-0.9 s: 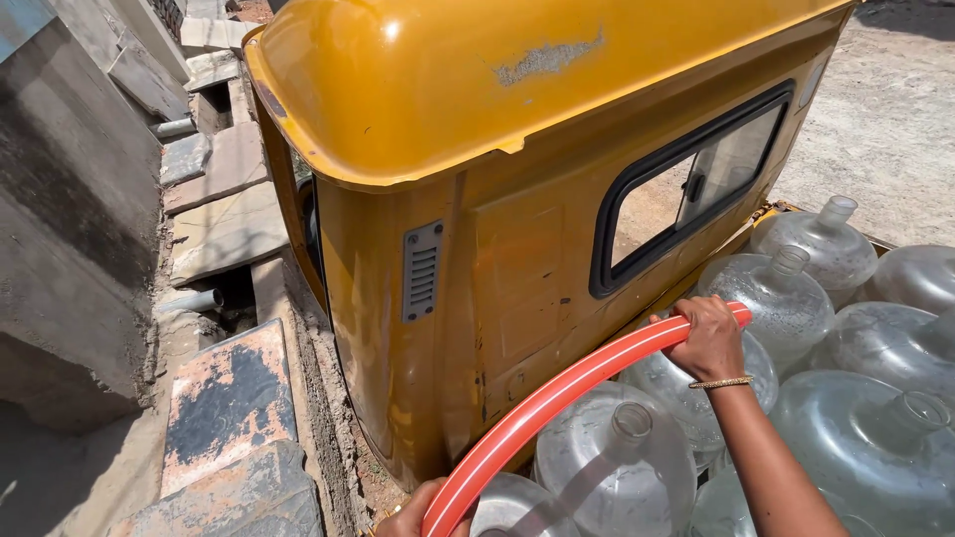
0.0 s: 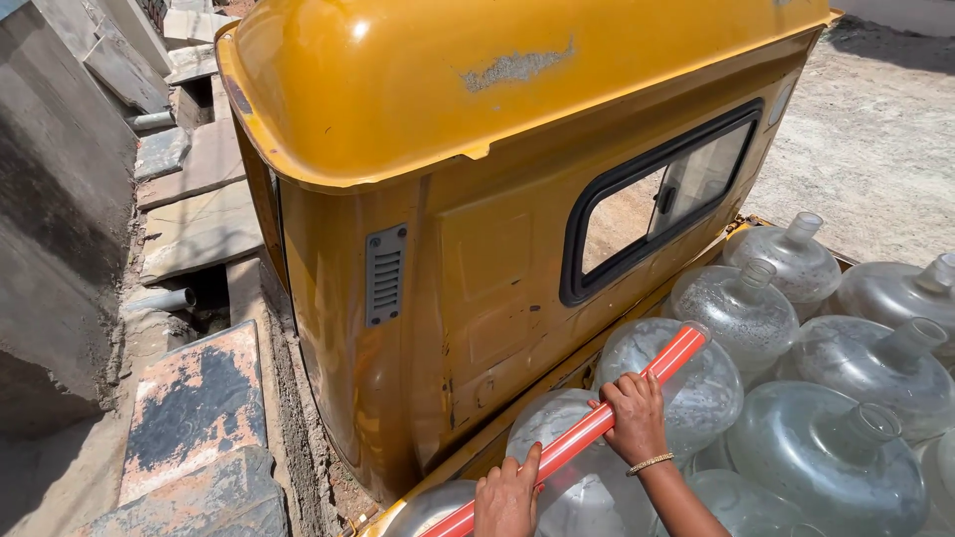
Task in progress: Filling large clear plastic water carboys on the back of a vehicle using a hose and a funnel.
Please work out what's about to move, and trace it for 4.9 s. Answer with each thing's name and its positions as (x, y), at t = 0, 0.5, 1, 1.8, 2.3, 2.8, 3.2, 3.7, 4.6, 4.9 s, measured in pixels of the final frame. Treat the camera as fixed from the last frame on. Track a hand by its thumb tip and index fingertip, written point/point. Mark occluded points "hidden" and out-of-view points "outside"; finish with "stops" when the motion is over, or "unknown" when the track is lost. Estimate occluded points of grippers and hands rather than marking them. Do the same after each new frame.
red hose with white stripes: (575, 439) (569, 439) (569, 444) (566, 444) (565, 442) (565, 443) (565, 442) (562, 445) stops
left hand: (536, 492)/(532, 444) (537, 490)/(522, 448) (530, 499)/(522, 453) stops

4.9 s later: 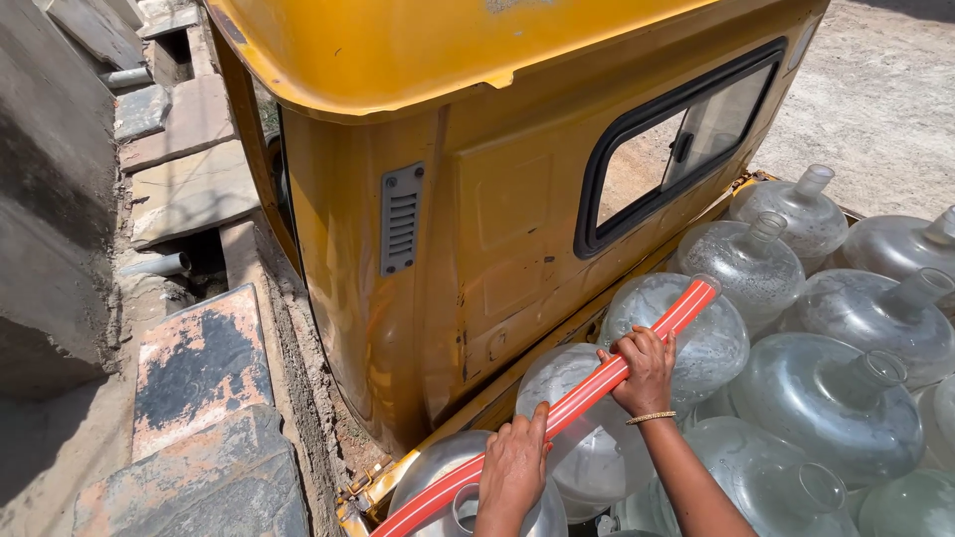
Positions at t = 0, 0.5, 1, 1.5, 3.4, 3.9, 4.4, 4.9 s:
red hose with white stripes: (582, 398) (581, 400) (582, 402) (583, 403) hidden (557, 394) stops
right hand: (600, 355)/(615, 354) (605, 355)/(619, 352) (603, 359)/(616, 357) (606, 358)/(619, 356) (600, 308)/(616, 301) (592, 350)/(609, 342) stops

